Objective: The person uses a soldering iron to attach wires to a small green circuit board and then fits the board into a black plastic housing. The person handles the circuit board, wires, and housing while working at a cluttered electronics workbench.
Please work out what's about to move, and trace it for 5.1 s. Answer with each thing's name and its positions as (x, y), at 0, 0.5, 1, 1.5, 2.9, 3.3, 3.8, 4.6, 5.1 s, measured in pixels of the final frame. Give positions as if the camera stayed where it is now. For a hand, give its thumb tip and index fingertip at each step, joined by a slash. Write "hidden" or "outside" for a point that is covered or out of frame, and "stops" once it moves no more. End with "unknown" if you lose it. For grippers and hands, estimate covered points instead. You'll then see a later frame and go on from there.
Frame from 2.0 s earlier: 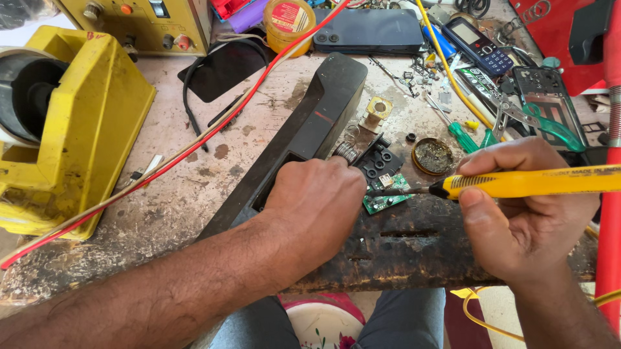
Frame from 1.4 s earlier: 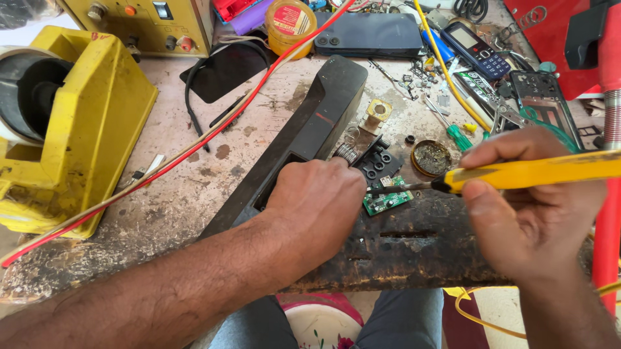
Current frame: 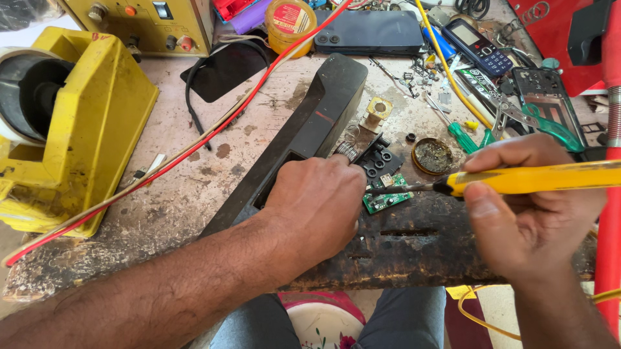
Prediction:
yellow soldering iron: (514, 179) (536, 184) (523, 181) (522, 179) (554, 210) (550, 209) (439, 196) (422, 197) (428, 194)
long black speaker body: (290, 155) (290, 155) (290, 155) (290, 155) (290, 155) (290, 155) (290, 155) (303, 149) (305, 151)
left hand: (341, 209)/(341, 196) (346, 207)/(344, 197) (348, 207)/(344, 196) (347, 207)/(344, 197) (320, 201)/(334, 184) (313, 203)/(318, 190) (303, 208)/(318, 196) (339, 216)/(341, 208) (347, 215)/(349, 209)
right hand: (476, 183)/(485, 167) (506, 185)/(516, 168) (475, 184)/(482, 165) (477, 183)/(485, 164) (555, 206)/(556, 201) (540, 201)/(544, 202) (372, 225)/(430, 175) (357, 226)/(415, 167) (361, 229)/(417, 166)

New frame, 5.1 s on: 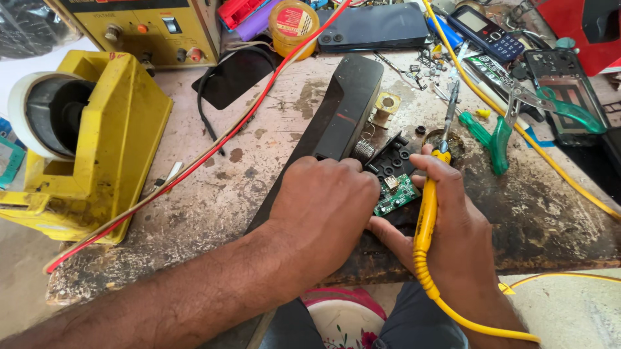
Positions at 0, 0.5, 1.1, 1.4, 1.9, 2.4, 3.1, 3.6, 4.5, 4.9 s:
yellow soldering iron: (433, 186) (532, 223) (542, 163) (503, 132) (487, 118) (489, 118) (491, 114) (491, 111) (490, 107) (516, 101)
right hand: (370, 222)/(421, 160) (501, 219)/(532, 189) (545, 165)/(544, 151) (468, 144)/(473, 125) (446, 133)/(455, 129) (449, 131)/(458, 126) (458, 128)/(459, 122) (457, 126)/(458, 120) (457, 132)/(452, 123) (491, 111)/(483, 103)

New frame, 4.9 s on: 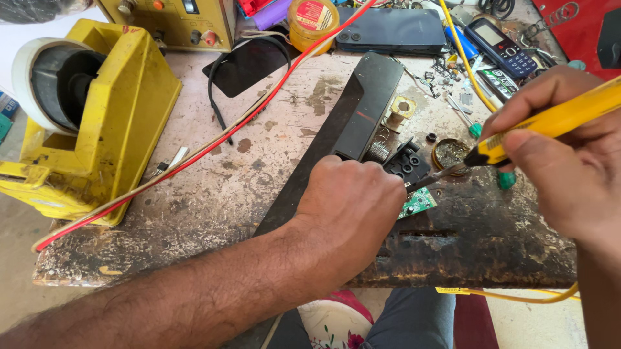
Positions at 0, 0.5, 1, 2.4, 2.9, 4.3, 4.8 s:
yellow soldering iron: (539, 126) (585, 139) (467, 195) outside outside (606, 29) (606, 29)
small green circuit board: (415, 202) (415, 202) (419, 204) (402, 214) stops
red charging cable: (240, 127) (240, 127) (240, 127) (240, 127) (240, 127) outside (349, 87)
beige cable: (230, 129) (230, 129) (230, 129) (230, 129) (230, 129) (387, 27) (385, 34)
left hand: (369, 218)/(372, 219) (367, 216)/(371, 218) (376, 216)/(375, 217) (322, 172)/(315, 158) (271, 164)/(264, 144) (413, 116)/(374, 130) outside
right hand: (512, 133)/(504, 125) (596, 155)/(587, 137) (387, 221)/(454, 186) outside outside outside (351, 145)/(321, 119)

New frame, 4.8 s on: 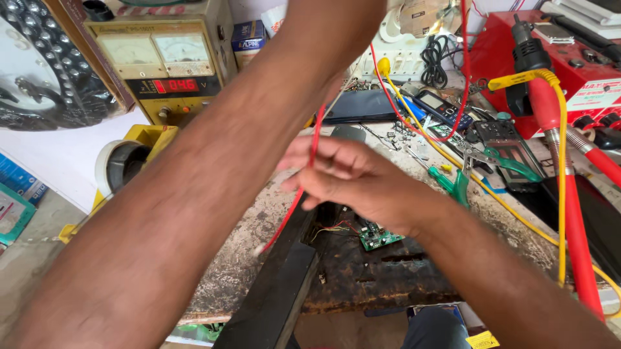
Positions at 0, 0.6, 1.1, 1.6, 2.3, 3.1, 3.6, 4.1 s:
small black plastic housing: (378, 202) (378, 202) (378, 202) (384, 201) (403, 199) (401, 196) stops
red charging cable: (316, 136) (463, 88) (420, 123) (390, 123) (435, 116) (460, 99) (454, 86) (418, 93)
beige cable: (335, 100) (295, 153) (271, 186) stops
left hand: outside (399, 120)/(383, 117) (376, 210)/(366, 200) (367, 201)/(370, 192) (399, 204)/(392, 195) stops
right hand: (312, 167)/(294, 155) (471, 115)/(446, 121) (414, 175)/(404, 168) (390, 196)/(384, 180) (427, 202)/(424, 185) (440, 178)/(445, 162) (427, 180)/(421, 148) (418, 178)/(402, 145)

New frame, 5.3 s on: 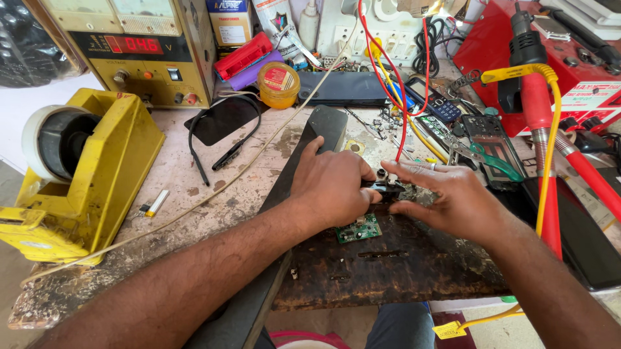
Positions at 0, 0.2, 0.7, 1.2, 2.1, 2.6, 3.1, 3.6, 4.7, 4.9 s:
small green circuit board: (359, 229) (359, 229) (359, 229) (359, 229) (359, 229) (370, 216) (371, 208) (366, 204) (363, 188) (363, 188)
small black plastic housing: (385, 190) (385, 190) (385, 185) (385, 183) (381, 186) (376, 183) (375, 182) (376, 180) stops
left hand: (377, 200)/(368, 189) (377, 199)/(369, 189) (379, 197)/(370, 185) (378, 193)/(370, 183) (355, 183)/(377, 165) (361, 249)/(349, 214) (360, 218)/(349, 212) (342, 212)/(349, 203) (339, 198)/(338, 189) (344, 197)/(341, 189)
right hand: (394, 212)/(383, 162) (396, 207)/(384, 162) (396, 202)/(385, 166) (394, 201)/(386, 160) (392, 196)/(388, 154) (392, 194)/(389, 153) (390, 195)/(387, 153) (391, 199)/(385, 158) (385, 200)/(392, 189) (384, 198)/(389, 190)

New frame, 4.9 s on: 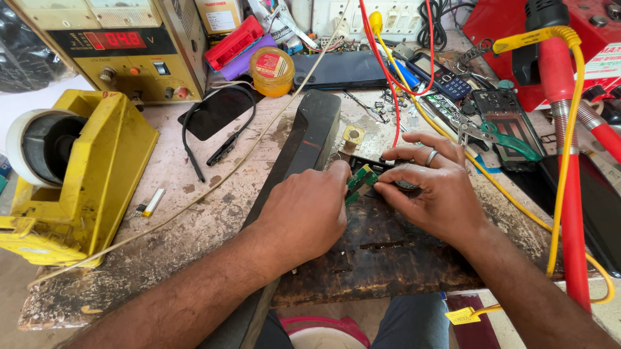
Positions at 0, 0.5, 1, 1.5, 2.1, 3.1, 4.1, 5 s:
small green circuit board: (360, 181) (365, 189) (364, 212) (363, 211) (365, 212) (362, 213) (370, 219) hidden
left hand: (338, 193)/(335, 185) (352, 205)/(345, 192) (349, 228)/(343, 206) (343, 230)/(342, 191) (350, 230)/(346, 195) (343, 226)/(354, 189) (381, 205)/(371, 197) (379, 197)/(372, 196)
right hand: (382, 192)/(387, 182) (383, 203)/(383, 173) (377, 228)/(386, 213) (388, 226)/(396, 222) (407, 215)/(409, 210) (396, 200)/(392, 179) (389, 193)/(390, 186) (390, 190)/(394, 186)

